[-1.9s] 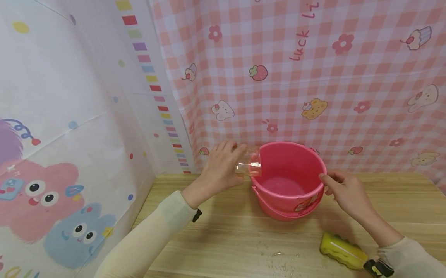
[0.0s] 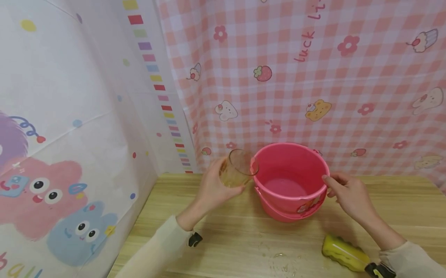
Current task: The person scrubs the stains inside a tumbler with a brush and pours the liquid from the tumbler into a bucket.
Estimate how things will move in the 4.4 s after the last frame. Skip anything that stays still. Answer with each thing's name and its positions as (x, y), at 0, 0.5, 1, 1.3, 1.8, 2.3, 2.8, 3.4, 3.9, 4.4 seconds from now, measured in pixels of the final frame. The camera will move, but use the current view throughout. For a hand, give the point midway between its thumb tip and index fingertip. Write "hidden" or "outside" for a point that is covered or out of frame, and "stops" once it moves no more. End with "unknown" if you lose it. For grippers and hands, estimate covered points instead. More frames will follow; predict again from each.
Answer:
clear amber tumbler: (237, 168) (238, 177) (240, 190) (243, 199) (251, 213) (257, 223) (265, 233) (275, 244) (282, 250) (283, 252)
left hand: (237, 172) (238, 180) (241, 191) (243, 201) (252, 213) (259, 221) (267, 231) (276, 240) (281, 248) (284, 249)

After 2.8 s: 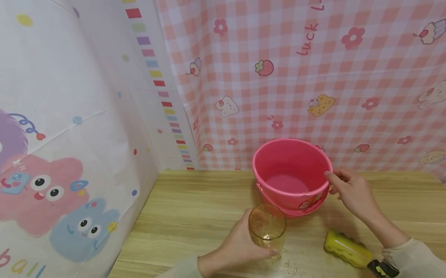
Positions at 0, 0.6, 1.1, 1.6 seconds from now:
clear amber tumbler: (267, 229) (276, 240) (284, 247) (285, 249)
left hand: (269, 228) (278, 236) (283, 244) (286, 246)

